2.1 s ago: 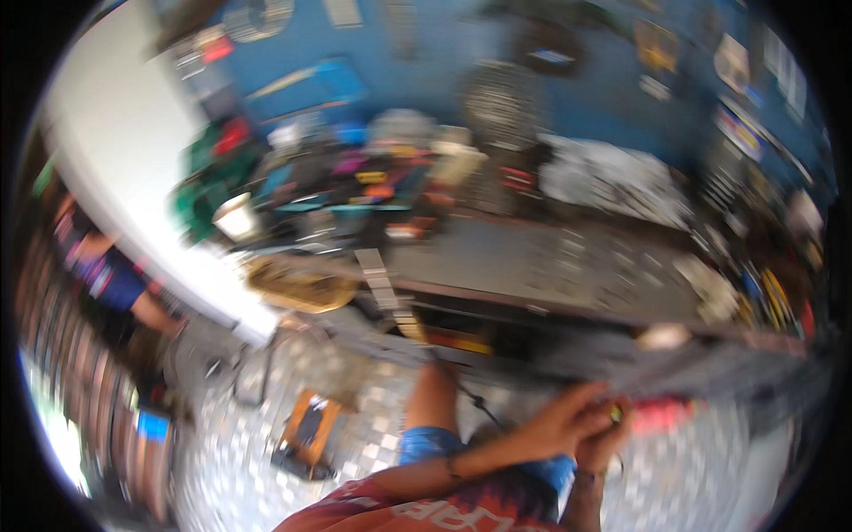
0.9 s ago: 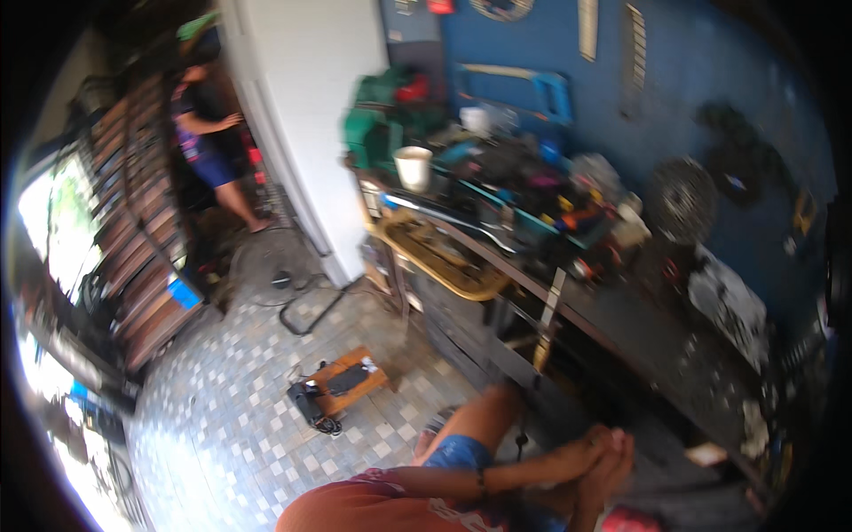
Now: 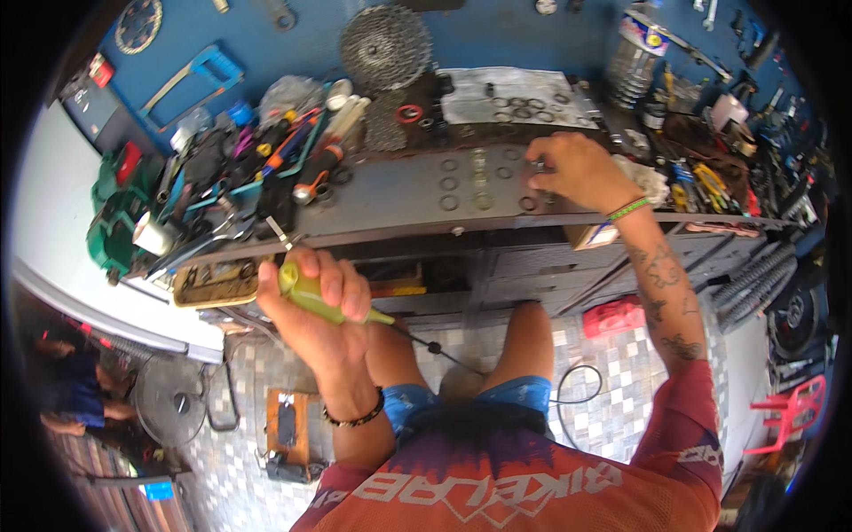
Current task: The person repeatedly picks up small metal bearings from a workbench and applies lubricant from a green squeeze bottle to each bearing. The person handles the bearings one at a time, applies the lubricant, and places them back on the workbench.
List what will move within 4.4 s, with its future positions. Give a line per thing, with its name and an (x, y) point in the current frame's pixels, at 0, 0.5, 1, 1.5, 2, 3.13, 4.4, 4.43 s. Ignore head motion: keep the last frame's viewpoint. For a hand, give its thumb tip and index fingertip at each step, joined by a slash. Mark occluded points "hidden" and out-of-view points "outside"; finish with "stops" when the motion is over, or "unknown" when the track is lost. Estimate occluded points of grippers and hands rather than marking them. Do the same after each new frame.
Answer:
green squeeze bottle: (324, 298) (298, 294) (325, 292) (332, 283) (329, 287) (337, 287) (351, 291) (351, 292)
small metal bearing: (542, 176) (512, 182) (446, 357) (430, 365) (457, 366) (429, 333) stops
left hand: (258, 264)/(308, 275) (237, 269)/(277, 271) (261, 257)/(308, 264) (265, 248)/(318, 254) (270, 255)/(319, 261) (252, 235)/(343, 278) (272, 228)/(365, 280) (271, 228)/(365, 280)
right hand: (538, 184)/(539, 161) (517, 195)/(506, 180) (460, 352)/(450, 353) (438, 357)/(427, 348) (467, 364)/(455, 363) (450, 314)/(413, 316) (453, 315)/(419, 321) (453, 315)/(419, 321)

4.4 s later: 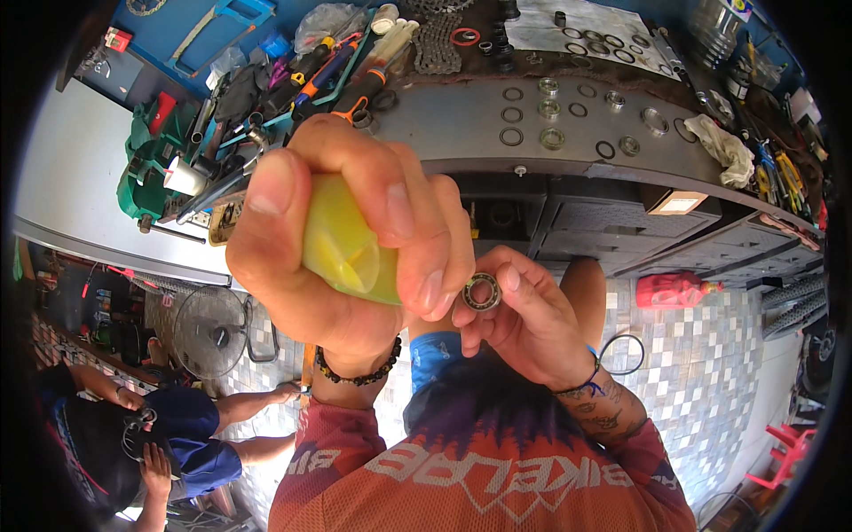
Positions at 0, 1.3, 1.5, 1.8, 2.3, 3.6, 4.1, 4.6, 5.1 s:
small metal bearing: (481, 293) (484, 284) (482, 284) (483, 284) (482, 282) (477, 280) stops
left hand: (244, 155)/(372, 230) (255, 139)/(386, 213) (258, 138)/(382, 215) (260, 139)/(382, 215) (272, 138)/(387, 216) (272, 139)/(376, 221) (270, 143)/(375, 229) (269, 144)/(373, 224) (266, 147)/(362, 222)
right hand: (508, 269)/(466, 271) (511, 261)/(469, 263) (511, 261)/(468, 263) (512, 263)/(470, 262) (510, 263)/(470, 260) (507, 266)/(466, 254) (503, 273)/(468, 253) (497, 288)/(471, 253) (486, 296)/(469, 252)

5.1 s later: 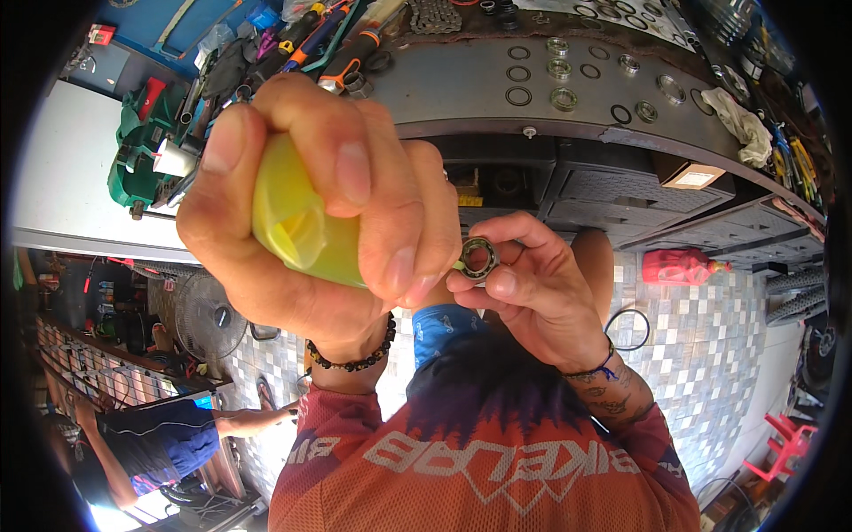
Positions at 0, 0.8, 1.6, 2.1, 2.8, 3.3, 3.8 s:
green squeeze bottle: (311, 219) (295, 232) (296, 234) (298, 238) (305, 248) stops
left hand: (219, 113)/(332, 196) (206, 126)/(312, 212) (211, 130)/(314, 217) (219, 128)/(318, 229) (224, 126)/(325, 239) (228, 118)/(322, 239) (232, 117)/(330, 236)
right hand: (495, 279)/(474, 228) (476, 291)/(473, 234) (467, 299)/(482, 239) (463, 301)/(487, 241) stops

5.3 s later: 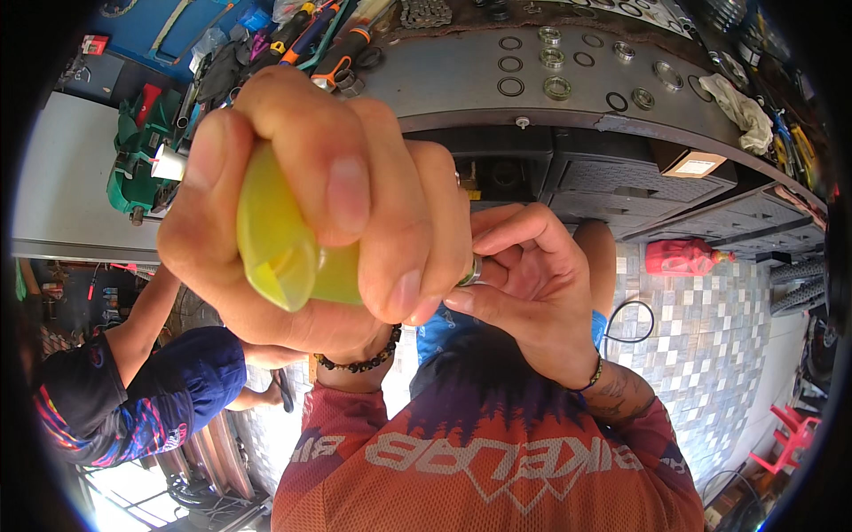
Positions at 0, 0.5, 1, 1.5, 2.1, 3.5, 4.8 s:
green squeeze bottle: (297, 237) (282, 276) (289, 286) (291, 280) (276, 262) (345, 199) (338, 197)
small metal bearing: (470, 269) (646, 144) (646, 67) (640, 77) stops
small metal bearing: (623, 52) (623, 52) (623, 52) (624, 42) (563, 190) (496, 254) (486, 253)
left hand: (212, 116)/(313, 229) (212, 217)/(237, 245) (229, 243)/(251, 265) (233, 241)/(257, 263) (209, 216)/(239, 241) (259, 94)/(353, 164) (260, 100)/(343, 164)
right hand: (455, 306)/(480, 248) (616, 178)/(633, 106) (645, 77)/(645, 46) (626, 58)/(626, 38) (586, 177)/(563, 161) (529, 223)/(469, 233) (521, 235)/(474, 224)

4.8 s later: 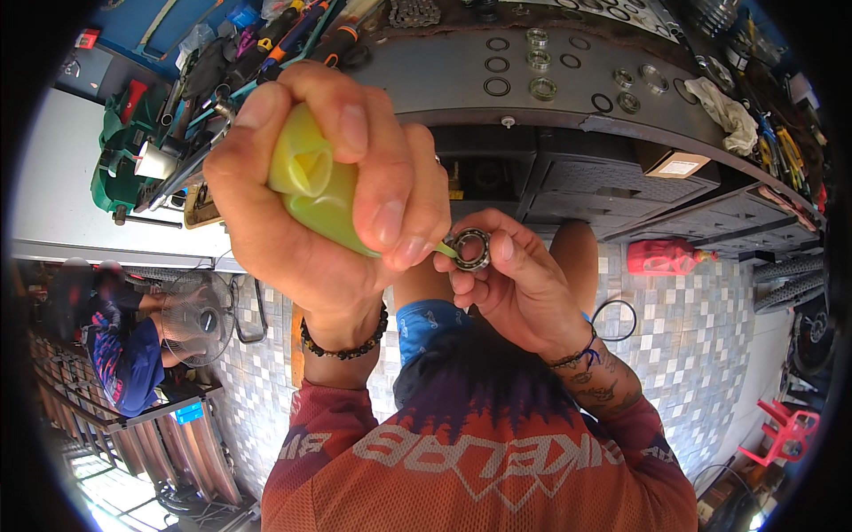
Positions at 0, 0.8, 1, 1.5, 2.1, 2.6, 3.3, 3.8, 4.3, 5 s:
green squeeze bottle: (326, 186) (317, 191) (317, 190) (310, 192) (305, 195) (294, 208) (282, 221) (279, 227) (284, 225) (291, 222)
small metal bearing: (470, 249) (464, 248) (465, 247) (462, 245) (460, 245) (462, 253) (459, 260) stops
left hand: (252, 89)/(333, 152) (247, 100)/(325, 155) (246, 98)/(327, 155) (243, 101)/(322, 156) (243, 109)/(315, 161) (228, 120)/(299, 183) (222, 134)/(290, 194) (212, 144)/(281, 201) unknown
right hand: (504, 232)/(456, 222) (494, 241)/(454, 222) (496, 244)/(455, 221) (491, 249)/(455, 219) (480, 261)/(456, 220) (460, 287)/(469, 229) (447, 302)/(473, 240) (443, 306)/(479, 243) stops

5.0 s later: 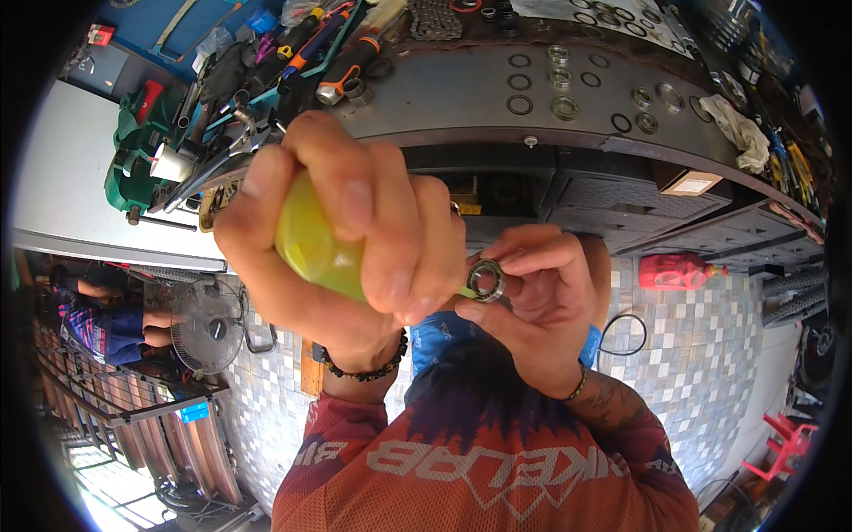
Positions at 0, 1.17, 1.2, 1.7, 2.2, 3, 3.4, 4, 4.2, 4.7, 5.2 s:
green squeeze bottle: (328, 245) (337, 231) (338, 231) (348, 213) (350, 217) (349, 221) (350, 223) (353, 222) (359, 219) (373, 213) (381, 219)
small metal bearing: (485, 281) (479, 293) (479, 293) (483, 287) (486, 290) (486, 292) (488, 295) (493, 298) (493, 300) (495, 301) (501, 309)
left hand: (258, 154)/(337, 223) (240, 152)/(337, 188) (240, 151)/(336, 186) (256, 135)/(350, 176) (266, 127)/(356, 181) (272, 117)/(359, 188) (279, 115)/(367, 191) (277, 116)/(373, 186) (279, 106)/(380, 186) (287, 99)/(394, 189) (296, 96)/(411, 199)
right hand: (464, 315)/(506, 267) (469, 329)/(492, 271) (469, 328)/(491, 270) (474, 322)/(492, 261) (481, 322)/(493, 264) (486, 320)/(486, 267) (495, 315)/(484, 270) (506, 310)/(478, 272) (507, 310)/(478, 272) (507, 312)/(479, 270) (506, 321)/(483, 276)

